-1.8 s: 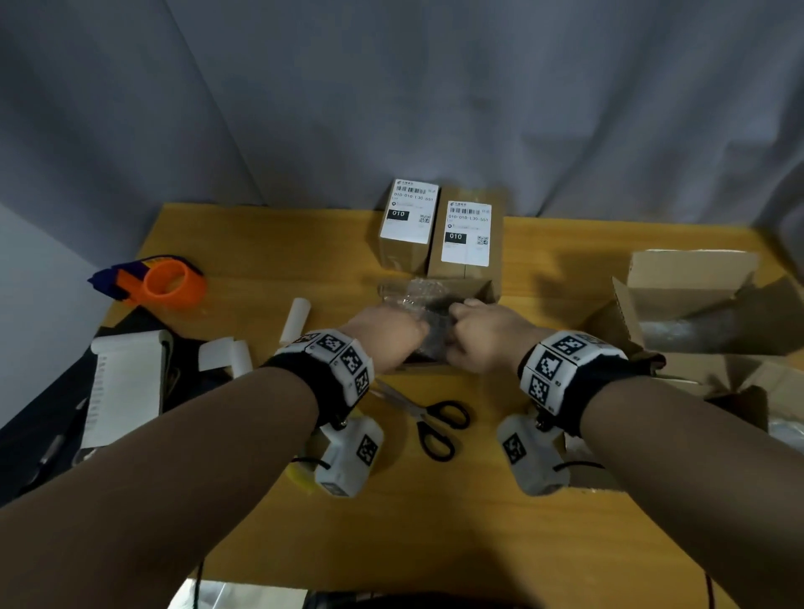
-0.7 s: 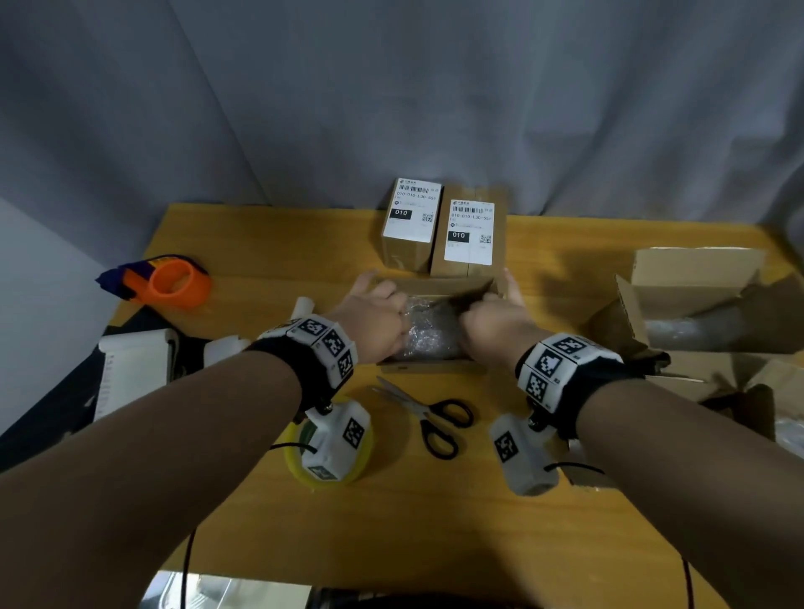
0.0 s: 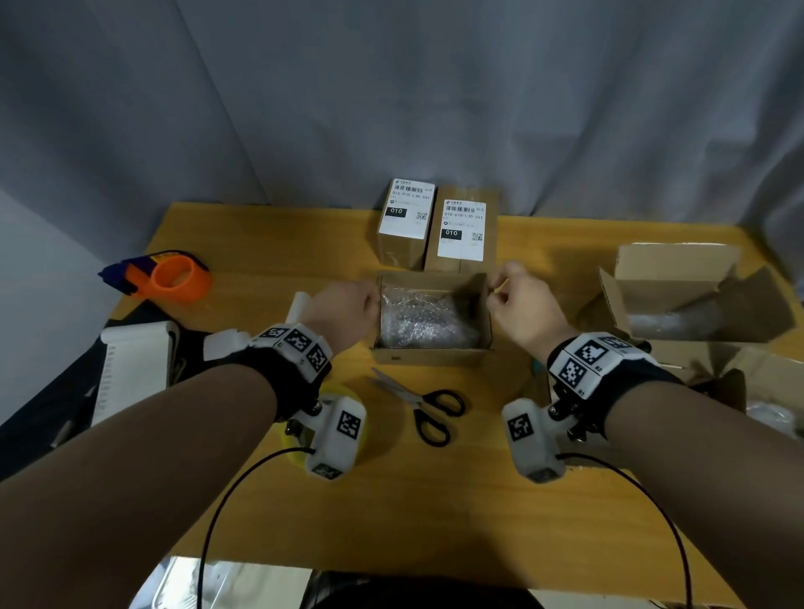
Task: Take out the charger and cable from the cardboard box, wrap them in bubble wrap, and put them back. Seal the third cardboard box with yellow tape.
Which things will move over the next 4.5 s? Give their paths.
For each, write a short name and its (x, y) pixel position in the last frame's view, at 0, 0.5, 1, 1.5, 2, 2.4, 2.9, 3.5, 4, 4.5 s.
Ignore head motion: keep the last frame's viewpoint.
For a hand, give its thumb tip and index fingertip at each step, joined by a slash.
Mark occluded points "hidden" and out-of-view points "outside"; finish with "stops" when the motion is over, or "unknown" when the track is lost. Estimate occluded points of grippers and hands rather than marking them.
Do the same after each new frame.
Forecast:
small plain cardboard box: (432, 321) (430, 324) (429, 323) (407, 320) (391, 330) (390, 341) (387, 350) (387, 350) (387, 350) (411, 338)
yellow tape roll: (320, 431) (320, 431) (320, 431) (320, 431) (320, 431) (312, 432) (333, 333) (377, 295) (457, 296) (478, 304)
left hand: (375, 293)/(376, 298) (411, 350)/(398, 310) (395, 315)/(426, 268) (394, 357)/(400, 308) (359, 389)/(358, 332) (330, 400)/(342, 369) (340, 305)/(324, 299) (383, 239)/(384, 253) (402, 222)/(391, 232) (383, 347)/(398, 280)
right hand: (492, 293)/(492, 286) (444, 350)/(454, 295) (463, 314)/(451, 273) (408, 344)/(413, 305) (394, 356)/(410, 313) (390, 364)/(410, 320) (386, 275)/(386, 290) (400, 263)/(403, 278) (424, 248)/(430, 250) (465, 253)/(459, 255)

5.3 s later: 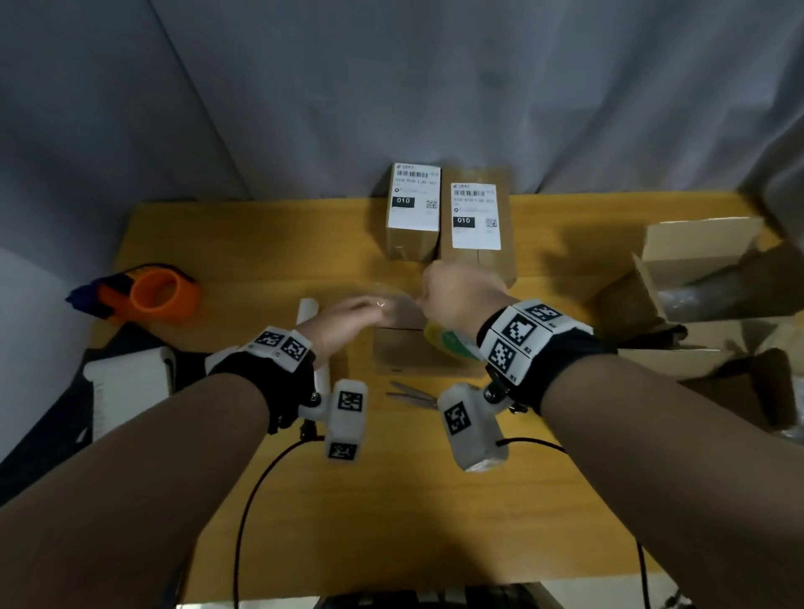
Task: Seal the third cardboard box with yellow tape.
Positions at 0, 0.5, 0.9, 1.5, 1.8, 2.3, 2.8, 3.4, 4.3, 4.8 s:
yellow tape roll: (452, 340) (464, 337) (454, 328) (477, 312) (490, 296) (489, 297) (491, 298) (473, 316) (499, 328) (507, 353)
left hand: (393, 312)/(400, 305) (379, 301)/(378, 309) (367, 291)/(363, 300) (351, 305)/(327, 311) (358, 314)/(335, 318) (368, 321)/(336, 313) (368, 320)/(336, 295) (389, 300)/(376, 305) (385, 370)/(390, 289) (381, 372)/(391, 289)
right hand: (426, 293)/(435, 298) (420, 287)/(433, 267) (416, 278)/(442, 286) (431, 299)/(445, 295) (423, 299)/(433, 297) (427, 299)/(431, 297) (426, 301)/(429, 296) (415, 287)/(423, 264) (451, 300)/(487, 303) (456, 323)/(495, 317)

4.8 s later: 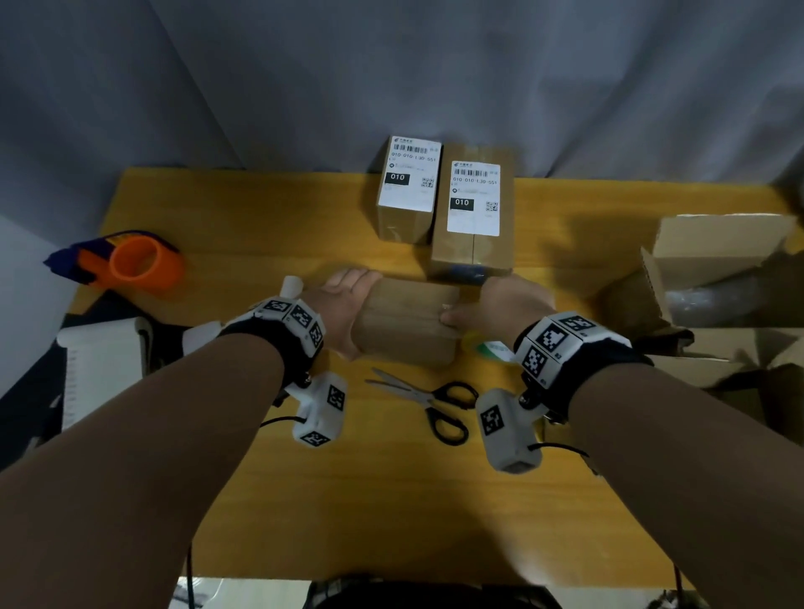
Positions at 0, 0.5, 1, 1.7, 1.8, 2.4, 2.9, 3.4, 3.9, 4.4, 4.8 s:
small plain cardboard box: (404, 320) (385, 313) (406, 319) (370, 272) (369, 271) (370, 267) (370, 271) (365, 278) (341, 280) (352, 283) (348, 293)
yellow tape roll: (495, 347) (495, 349) (492, 350) (444, 352) (446, 349) (486, 380) (459, 365) (395, 365) (322, 393) (302, 391) (289, 399)
left hand: (360, 358)/(378, 271) (462, 375)/(450, 275) (423, 350)/(403, 287) (403, 331)/(391, 272) (395, 318)/(389, 271) (423, 311)/(387, 276) (420, 307)/(390, 279) (402, 315)/(393, 334) (332, 341)/(324, 367) (314, 330)/(293, 365) (307, 339)/(285, 368)
right hand: (441, 312)/(485, 308) (438, 314)/(484, 317) (440, 314)/(489, 322) (418, 312)/(435, 314) (425, 320)/(440, 315) (460, 335)/(473, 336) (444, 319)/(450, 323) (409, 343)/(411, 373) (344, 334)/(333, 293) (336, 332)/(339, 308) (318, 356)/(326, 268)

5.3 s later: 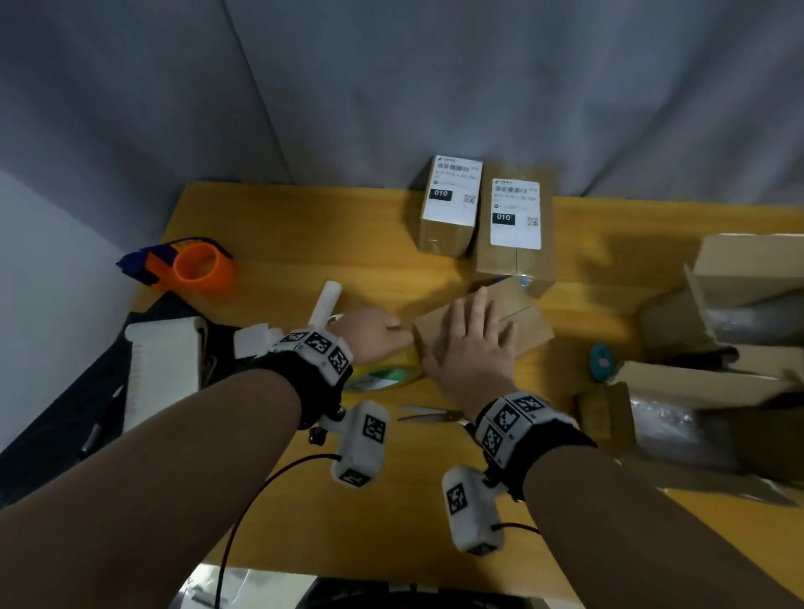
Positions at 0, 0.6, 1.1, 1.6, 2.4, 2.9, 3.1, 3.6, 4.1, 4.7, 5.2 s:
small plain cardboard box: (487, 326) (519, 321) (507, 333) (507, 333) (507, 333) (507, 333) (507, 333) (507, 333) (511, 323) stops
yellow tape roll: (381, 372) (375, 358) (385, 357) (379, 357) (391, 358) (394, 359) (396, 360) (376, 361) (367, 357) (372, 355) (362, 353)
black-handled scissors: (446, 416) (446, 416) (446, 416) (466, 411) (449, 405) (452, 394) (454, 395) (457, 392) (445, 401) stops
larger sealed labelled cardboard box: (515, 227) (534, 226) stops
left hand: (410, 334)/(389, 355) (405, 326)/(380, 339) (413, 319)/(405, 315) (408, 320)/(404, 320) (418, 333)/(398, 338) (417, 330)/(404, 330) (422, 332)/(409, 339) (409, 332)/(407, 339) (397, 316)/(395, 323) (399, 309)/(395, 316) (390, 310)/(389, 315)
right hand: (423, 343)/(464, 295) (443, 318)/(491, 283) (482, 334)/(486, 330) (498, 432)/(482, 397) (435, 395)/(431, 422) (436, 380)/(436, 403) (436, 383)/(442, 406) (450, 421)/(475, 409) (448, 322)/(487, 294) (435, 310)/(473, 284) (399, 325)/(392, 319)

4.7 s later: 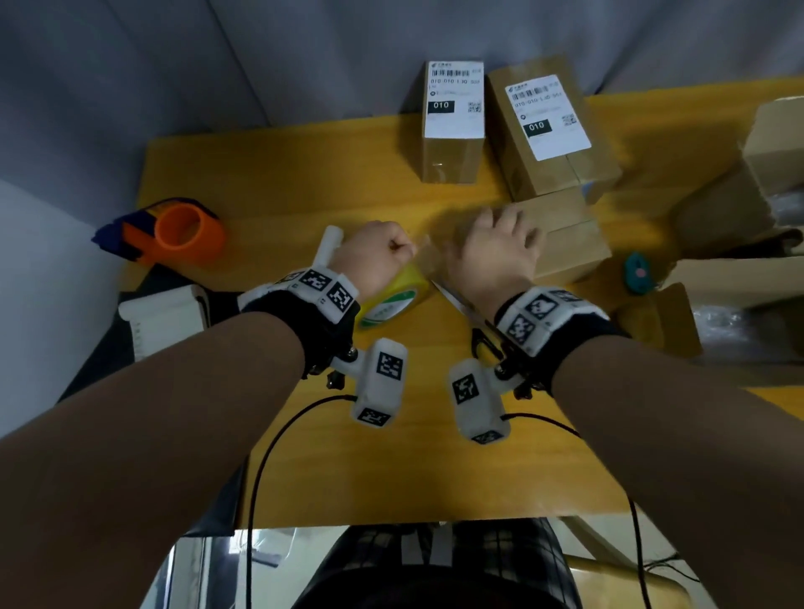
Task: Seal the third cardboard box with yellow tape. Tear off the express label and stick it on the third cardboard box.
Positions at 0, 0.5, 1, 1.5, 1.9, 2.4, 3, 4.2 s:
small plain cardboard box: (534, 241) (534, 244) (534, 244) (534, 244) (534, 244) (532, 247) (504, 245) (543, 257)
yellow tape roll: (391, 299) (380, 297) (373, 307) (383, 318) (396, 302) (399, 334) stops
white express label: hidden hidden hidden hidden (344, 276) (344, 276) (367, 259) (570, 183)
left hand: (414, 243)/(410, 251) (405, 245)/(404, 252) (403, 248)/(401, 265) (428, 289)/(404, 263) (448, 324)/(433, 298) (427, 294)/(404, 299) (371, 268)/(349, 258) (546, 165)/(514, 171)
right hand: (453, 239)/(491, 206) (417, 260)/(409, 254) (414, 265)/(409, 266) (435, 274)/(444, 292) (491, 264)/(479, 266) (517, 254)/(509, 229) (455, 267)/(482, 214) (552, 153)/(562, 154)

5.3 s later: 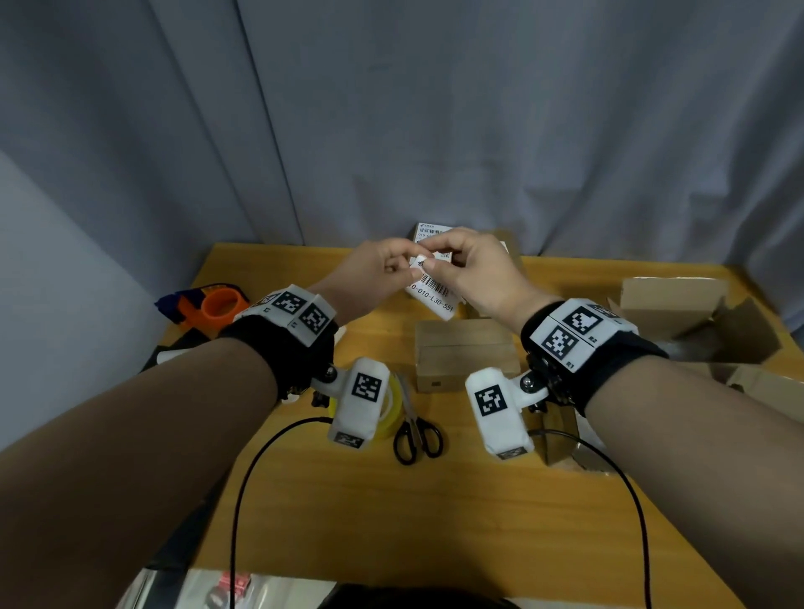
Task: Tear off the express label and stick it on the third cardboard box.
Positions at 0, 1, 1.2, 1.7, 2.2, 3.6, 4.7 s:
white express label: (433, 286) (427, 269) (425, 255) (426, 247) (428, 252) (433, 238) (435, 261)
left hand: (422, 272)/(430, 262) (413, 269)/(416, 270) (418, 248)/(419, 250) (428, 242)/(433, 245) (428, 241)/(436, 246) (436, 242)/(425, 251) (420, 254)/(424, 233)
right hand: (422, 260)/(418, 246) (425, 261)/(432, 251) (424, 250)/(427, 249) (428, 246)/(427, 238) (433, 246)/(428, 238) (453, 240)/(439, 231) (451, 248)/(460, 229)

